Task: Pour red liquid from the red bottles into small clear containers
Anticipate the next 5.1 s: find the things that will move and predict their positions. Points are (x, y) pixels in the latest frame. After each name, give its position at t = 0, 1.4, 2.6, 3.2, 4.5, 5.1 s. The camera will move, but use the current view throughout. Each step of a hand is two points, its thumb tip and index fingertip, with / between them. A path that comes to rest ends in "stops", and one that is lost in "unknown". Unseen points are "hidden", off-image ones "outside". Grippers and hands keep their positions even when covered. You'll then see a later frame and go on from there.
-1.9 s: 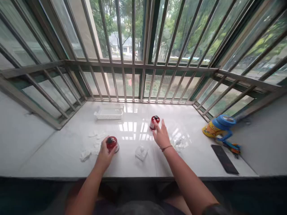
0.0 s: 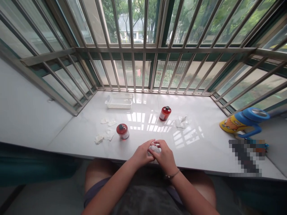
white pump top: (155, 146) (156, 150) (161, 143) (148, 159) (100, 136) (105, 134)
left hand: (153, 158)/(157, 143) (157, 157)/(153, 145) (158, 156)/(153, 139) (148, 167)/(149, 161) (104, 139)/(99, 131) (126, 129)/(125, 122)
right hand: (151, 149)/(154, 144) (161, 154)/(159, 144) (159, 147)/(160, 141) (152, 159)/(148, 154) (155, 167)/(150, 160) (151, 153)/(156, 140)

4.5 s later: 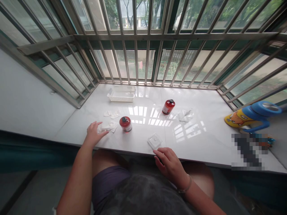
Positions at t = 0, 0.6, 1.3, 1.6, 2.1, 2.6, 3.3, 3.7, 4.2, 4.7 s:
red bottle with white label: (126, 124) (130, 124) (147, 130) (147, 130) (148, 130) (148, 130) (148, 131) (148, 131) (147, 134) (148, 141)
small clear square container: (154, 142) (156, 141) (161, 139) stops
black bottle cap: (124, 119) (127, 119) (147, 127) (148, 127) (148, 126) (148, 126) (126, 128) (128, 130) stops
left hand: (107, 131)/(102, 123) (129, 122)/(128, 115) (148, 129)/(149, 126) (149, 131)/(147, 123) (150, 131)/(146, 125) (149, 128)/(150, 124) (122, 130)/(127, 128) (146, 136)/(141, 123) (152, 140)/(147, 128) (155, 149)/(148, 134)
right hand: (158, 158)/(153, 151) (154, 144)/(158, 132) (159, 142)/(164, 131) (159, 142)/(164, 130) (159, 142)/(164, 130) (159, 142)/(165, 130) (158, 142)/(165, 130) (158, 141)/(164, 130) (157, 146)/(160, 132) (161, 151)/(165, 138)

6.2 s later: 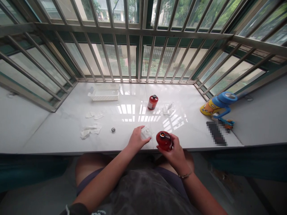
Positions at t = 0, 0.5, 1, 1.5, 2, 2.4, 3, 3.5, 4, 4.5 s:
red bottle with white label: (165, 141) (156, 143) (153, 142) stops
small clear square container: (146, 133) (135, 143) (135, 146) stops
left hand: (149, 138)/(145, 127) (138, 148)/(136, 133) (138, 153)/(137, 137) stops
right hand: (158, 146)/(168, 134) (159, 148)/(156, 135) (159, 146)/(151, 134) stops

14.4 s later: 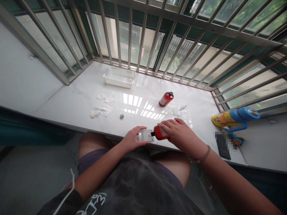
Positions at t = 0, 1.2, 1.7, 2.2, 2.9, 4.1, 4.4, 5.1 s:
red bottle with white label: (162, 132) (165, 130) (165, 130) (164, 130) (159, 131) (168, 126) stops
small clear square container: (145, 136) (147, 137) (147, 137) (147, 137) (141, 132) (150, 125) stops
black bottle cap: (122, 116) (122, 116) (122, 116) (122, 116) (122, 116) (122, 115) (154, 127) (172, 123)
left hand: (149, 144)/(147, 129) (151, 145)/(150, 128) (152, 145)/(150, 129) (152, 146)/(150, 128) (145, 139)/(143, 125) (126, 116)/(125, 113) (153, 124)/(150, 119) (166, 135)/(165, 117)
right hand: (169, 132)/(158, 126) (173, 129)/(160, 125) (172, 127)/(162, 126) (170, 128)/(161, 126) (161, 136)/(159, 123) (170, 137)/(182, 126) (167, 138)/(174, 127) (171, 125)/(177, 117)

